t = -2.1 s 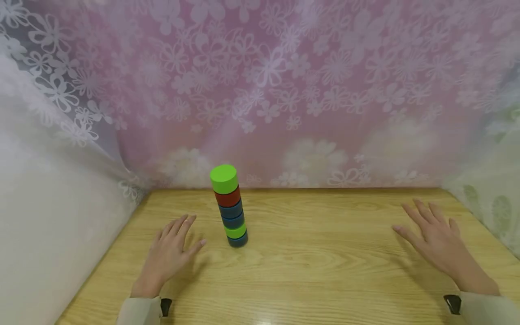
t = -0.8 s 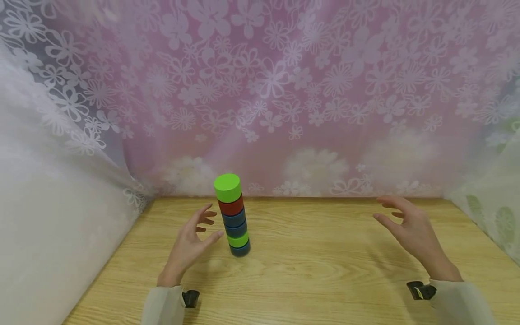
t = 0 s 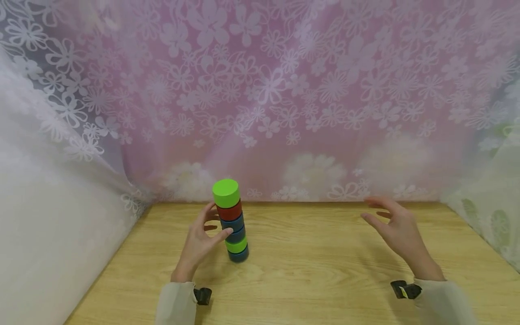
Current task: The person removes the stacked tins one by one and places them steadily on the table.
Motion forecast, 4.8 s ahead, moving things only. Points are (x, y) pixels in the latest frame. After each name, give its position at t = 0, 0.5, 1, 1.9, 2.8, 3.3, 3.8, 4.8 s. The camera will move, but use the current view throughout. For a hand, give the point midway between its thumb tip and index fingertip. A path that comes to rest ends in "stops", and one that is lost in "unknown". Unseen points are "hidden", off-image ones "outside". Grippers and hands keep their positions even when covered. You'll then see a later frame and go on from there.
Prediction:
right hand: (367, 206) (348, 198) (335, 198) (318, 198) (294, 193) (278, 192) (265, 192) (241, 191)

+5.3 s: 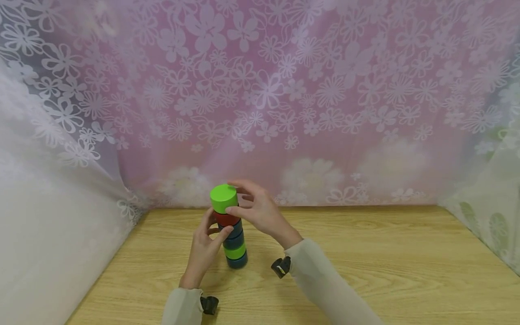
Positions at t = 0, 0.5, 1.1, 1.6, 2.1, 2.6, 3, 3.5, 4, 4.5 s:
green round tin: (224, 198) (226, 197) (235, 195) (247, 197) (254, 203) (261, 209) (269, 215) (277, 221) (284, 228) (287, 234)
right hand: (233, 196) (232, 198) (242, 197) (254, 199) (261, 204) (267, 211) (275, 216) (282, 222) (289, 230) (292, 236)

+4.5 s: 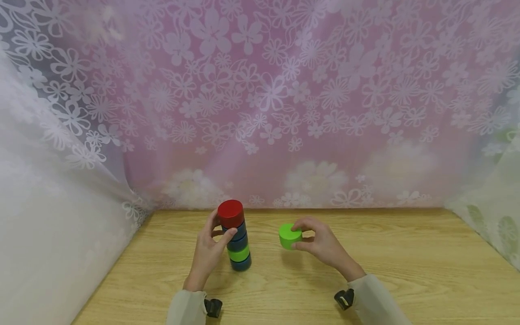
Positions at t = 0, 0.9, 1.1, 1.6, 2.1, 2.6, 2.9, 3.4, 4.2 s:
green round tin: (291, 237) (295, 243) (295, 248) (297, 253) (292, 258) stops
right hand: (296, 238) (299, 246) (299, 251) (302, 258) (301, 249) (292, 224) (285, 218) (271, 210) (255, 210)

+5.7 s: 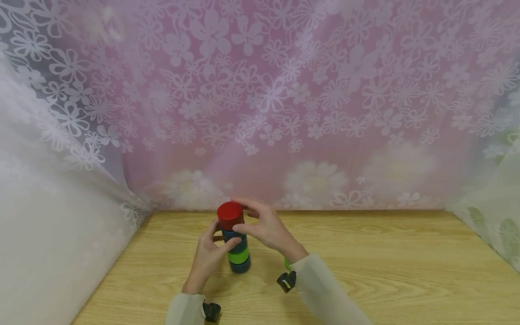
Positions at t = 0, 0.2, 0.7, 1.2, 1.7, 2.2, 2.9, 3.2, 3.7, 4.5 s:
red round tin: (231, 215) (231, 216) (231, 215) (235, 213) (244, 214) (256, 215) (267, 218) (272, 219) (281, 223) (292, 229)
right hand: (237, 212) (236, 213) (234, 215) (240, 216) (249, 216) (260, 217) (271, 221) (276, 223) (285, 226) (297, 232)

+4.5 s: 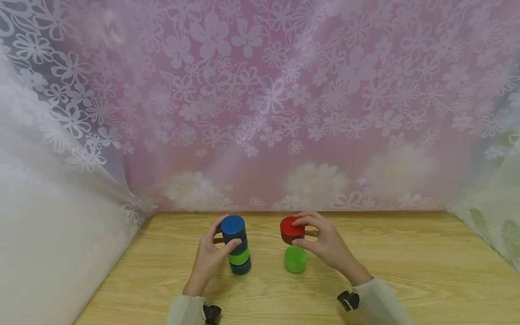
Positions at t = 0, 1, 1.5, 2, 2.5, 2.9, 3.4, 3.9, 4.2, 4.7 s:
red round tin: (292, 230) (308, 238) (313, 243) (317, 249) (320, 256) stops
left hand: (241, 226) (241, 226) (240, 226) (240, 226) (240, 226) (240, 226) (240, 227) (240, 227) (240, 227) (243, 237)
right hand: (297, 234) (312, 244) (318, 249) (323, 254) (327, 261) (328, 265) (326, 265) (325, 259) (321, 245) (309, 230)

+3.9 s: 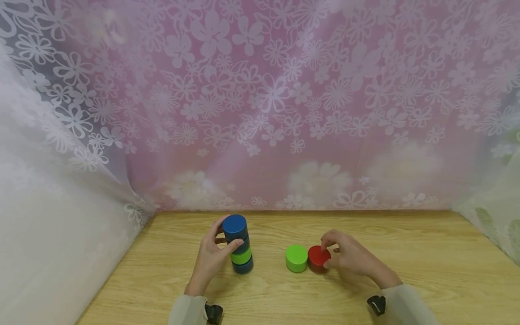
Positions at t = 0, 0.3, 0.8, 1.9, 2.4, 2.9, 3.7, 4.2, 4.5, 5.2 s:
left hand: (242, 226) (242, 226) (245, 237) stops
right hand: (327, 259) (323, 244) (311, 230) (288, 224) (279, 220) (271, 217) (258, 216) (252, 219) (249, 221) (242, 224)

